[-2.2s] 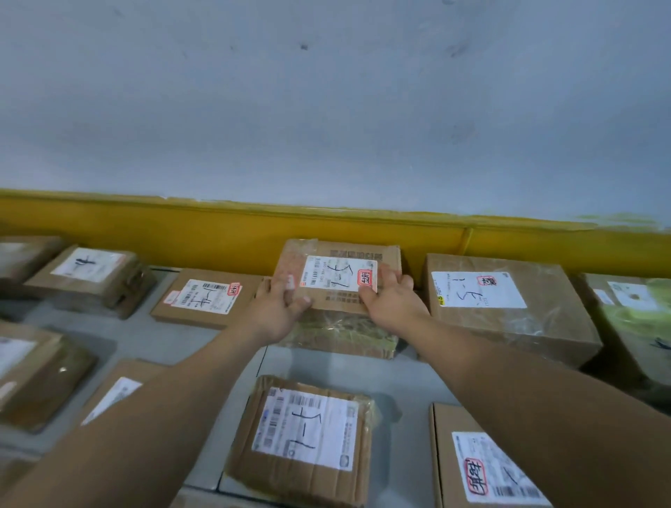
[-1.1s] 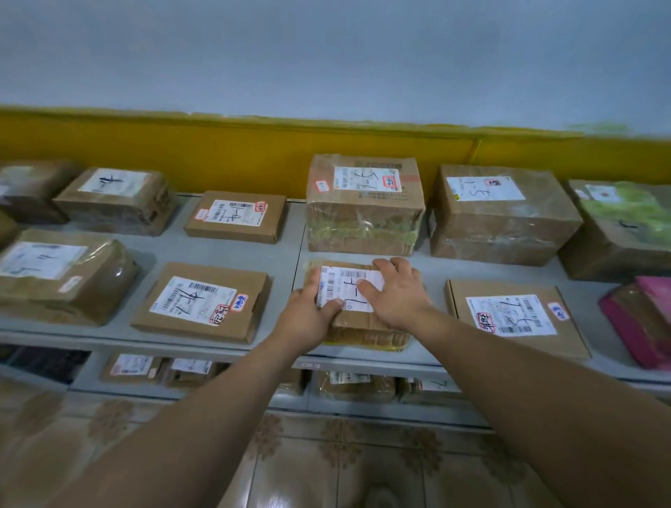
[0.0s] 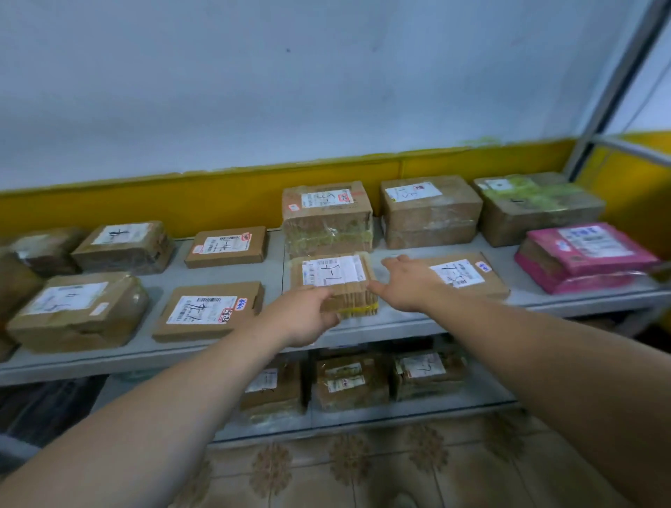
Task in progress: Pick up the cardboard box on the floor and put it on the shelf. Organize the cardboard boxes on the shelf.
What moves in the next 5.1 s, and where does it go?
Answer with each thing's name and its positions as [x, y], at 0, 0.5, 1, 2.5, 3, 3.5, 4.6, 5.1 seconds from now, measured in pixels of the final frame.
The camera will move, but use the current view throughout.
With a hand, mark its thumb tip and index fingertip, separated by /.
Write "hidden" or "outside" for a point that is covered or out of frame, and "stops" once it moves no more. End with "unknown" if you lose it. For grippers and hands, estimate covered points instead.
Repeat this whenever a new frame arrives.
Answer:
taped cardboard box with printed arrows and red text: [428, 372] [428, 372] [428, 372] [433, 373] [428, 372] [441, 373] stops
left hand: [342, 313]/[340, 291] [391, 402]/[388, 365] [534, 438]/[515, 392] [422, 369]/[409, 358] [421, 363]/[404, 352] [444, 358]/[424, 343] stops
right hand: [364, 280]/[383, 258] [436, 358]/[456, 328] [600, 397]/[618, 367] [453, 357]/[451, 349] [446, 357]/[447, 346] [457, 359]/[461, 345] [450, 328]/[453, 318] [426, 340]/[417, 324]

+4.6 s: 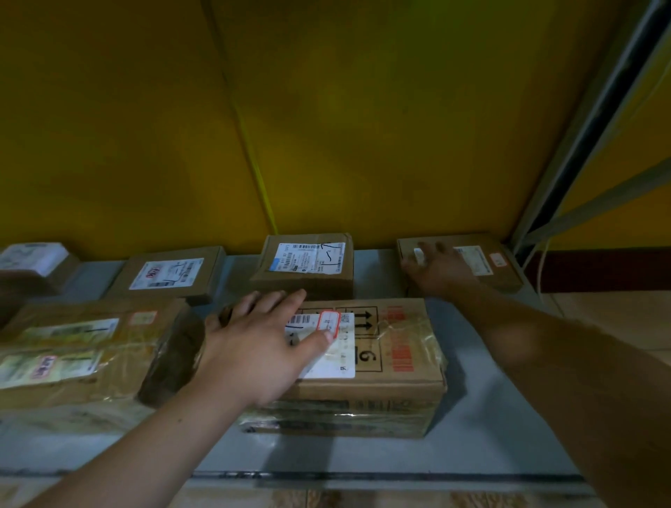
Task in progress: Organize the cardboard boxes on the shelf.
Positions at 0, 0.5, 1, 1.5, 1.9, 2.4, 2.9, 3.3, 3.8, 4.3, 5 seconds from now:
left hand: [326, 327]/[298, 278] [326, 325]/[301, 277] [328, 323]/[300, 276] [291, 317]/[274, 276] [168, 323]/[167, 295] [101, 345]/[89, 315] [77, 365]/[78, 317] [75, 365]/[74, 323] [67, 367]/[69, 314] [55, 373]/[62, 312] outside
right hand: [402, 265]/[417, 248] [336, 286]/[329, 250] [356, 248]/[364, 234] [323, 334]/[345, 288] [240, 343]/[273, 293] [186, 344]/[220, 301] [202, 342]/[223, 304] [195, 352]/[220, 308] [145, 276]/[173, 252] [175, 297]/[188, 267] [37, 292]/[66, 264]

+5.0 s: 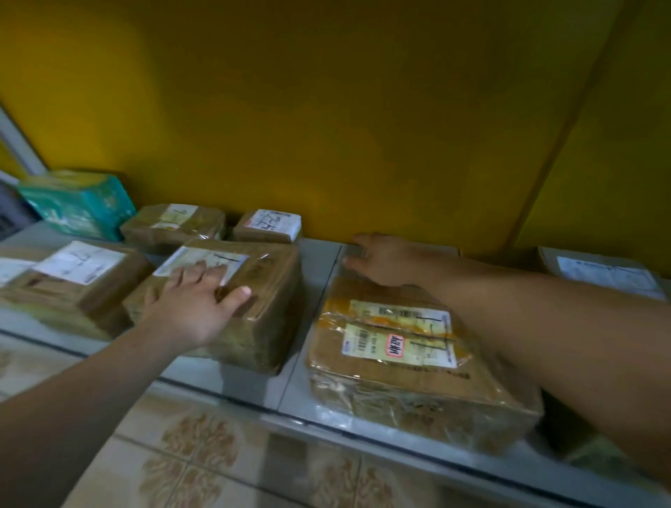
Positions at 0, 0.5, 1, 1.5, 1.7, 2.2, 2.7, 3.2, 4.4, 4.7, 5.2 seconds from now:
large taped cardboard box with handwriting: [225, 299] [221, 302] [221, 313] [230, 314] stops
tiny cardboard box with white label: [268, 227] [268, 227] [268, 227] [268, 227] [268, 227] [265, 228] [266, 231] [272, 232] [279, 235] stops
left hand: [247, 284]/[224, 261] [207, 282]/[187, 260] [214, 278]/[205, 251] [219, 280]/[211, 251] [217, 282]/[210, 251] [214, 282]/[208, 250] [214, 281]/[208, 250] [213, 280]/[208, 251] [202, 283]/[203, 254] [204, 282]/[204, 255] [194, 286]/[203, 258]
right hand: [343, 258]/[350, 236] [254, 263]/[277, 235] [249, 278]/[280, 251] [251, 269]/[283, 256] [247, 243]/[278, 235] [257, 243]/[274, 213] [265, 243]/[272, 222] [271, 243]/[281, 221] [225, 255]/[253, 251] [221, 256]/[247, 246] [228, 255]/[255, 248]

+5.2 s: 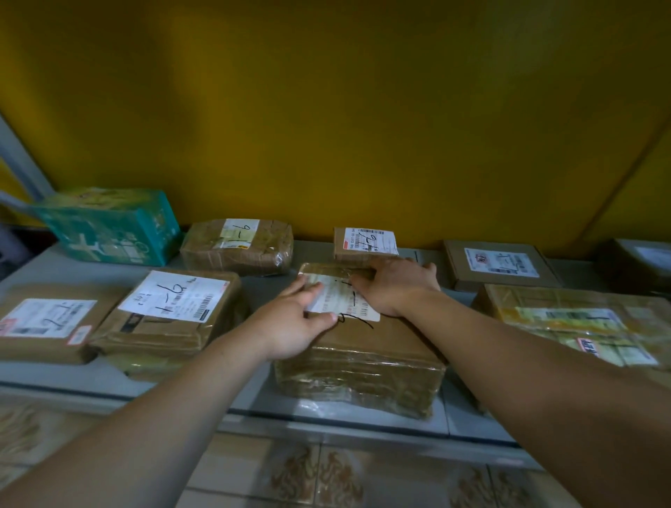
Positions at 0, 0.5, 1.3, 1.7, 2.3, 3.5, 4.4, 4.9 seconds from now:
left hand: [336, 309]/[322, 276] [249, 284]/[235, 260] [172, 295]/[160, 270] [178, 300]/[166, 274] [204, 294]/[192, 253] [232, 244]/[219, 231] [236, 255]/[231, 239] [239, 285]/[234, 266]
right hand: [353, 271]/[362, 260] [297, 280]/[317, 258] [189, 284]/[219, 259] [199, 289]/[230, 264] [230, 243]/[250, 223] [256, 234]/[278, 221] [273, 244]/[295, 243] [276, 288]/[308, 262]

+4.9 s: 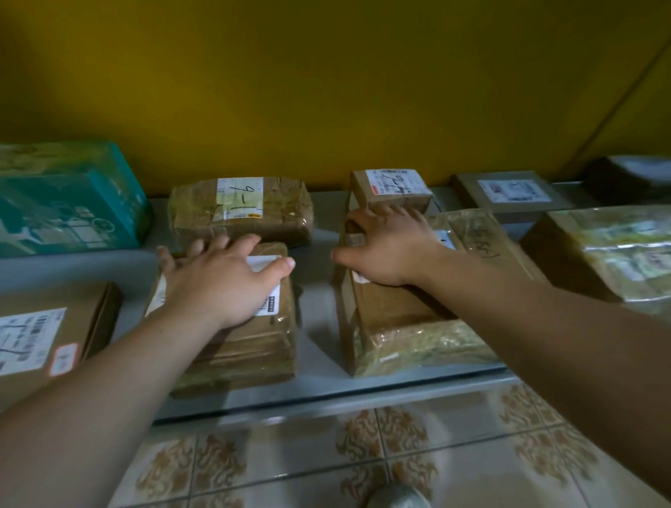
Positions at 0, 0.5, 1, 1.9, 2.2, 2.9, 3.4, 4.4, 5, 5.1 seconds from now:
teal box with airplane graphic: [63, 197] [63, 197] [63, 197] [63, 197] [39, 203] [27, 217] [29, 217] outside stops
flat cardboard mailer box with red stickers: [42, 340] [42, 340] [42, 340] [42, 340] [42, 340] [42, 340] [42, 340] [30, 354] [20, 361] [17, 361]
left hand: [289, 254]/[256, 232] [292, 250]/[260, 220] [43, 344]/[16, 328] [30, 344]/outside [32, 345]/outside [24, 346]/outside [29, 345]/outside outside outside outside
right hand: [332, 251]/[347, 215] [340, 248]/[353, 210] [120, 333]/[149, 258] [55, 241]/[80, 176] [30, 201]/[51, 140] [32, 209]/[38, 168] [31, 224]/[15, 155] outside [2, 359]/[49, 292] outside/[52, 292]

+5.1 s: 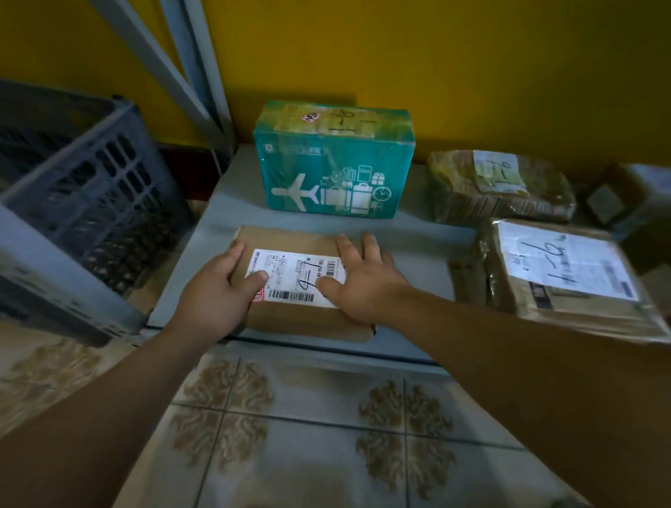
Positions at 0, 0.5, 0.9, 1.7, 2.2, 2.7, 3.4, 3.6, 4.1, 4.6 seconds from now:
flat cardboard mailer box with red stickers: [300, 283] [312, 281] stops
left hand: [262, 268]/[237, 234] [273, 262]/[249, 231] [277, 265]/[253, 236] [291, 322]/[285, 258] [283, 301]/[278, 259] [292, 206]/[265, 160] [277, 127]/[252, 107] [278, 125]/[260, 106] [356, 213]/[337, 171] [383, 288]/[356, 244]
right hand: [317, 278]/[340, 231] [330, 275]/[353, 230] [334, 275]/[354, 231] [354, 332]/[350, 258] [340, 280]/[353, 235] [350, 171]/[366, 126] [352, 128]/[359, 117] [354, 119]/[373, 108] [407, 166]/[430, 131] [491, 259]/[516, 218]

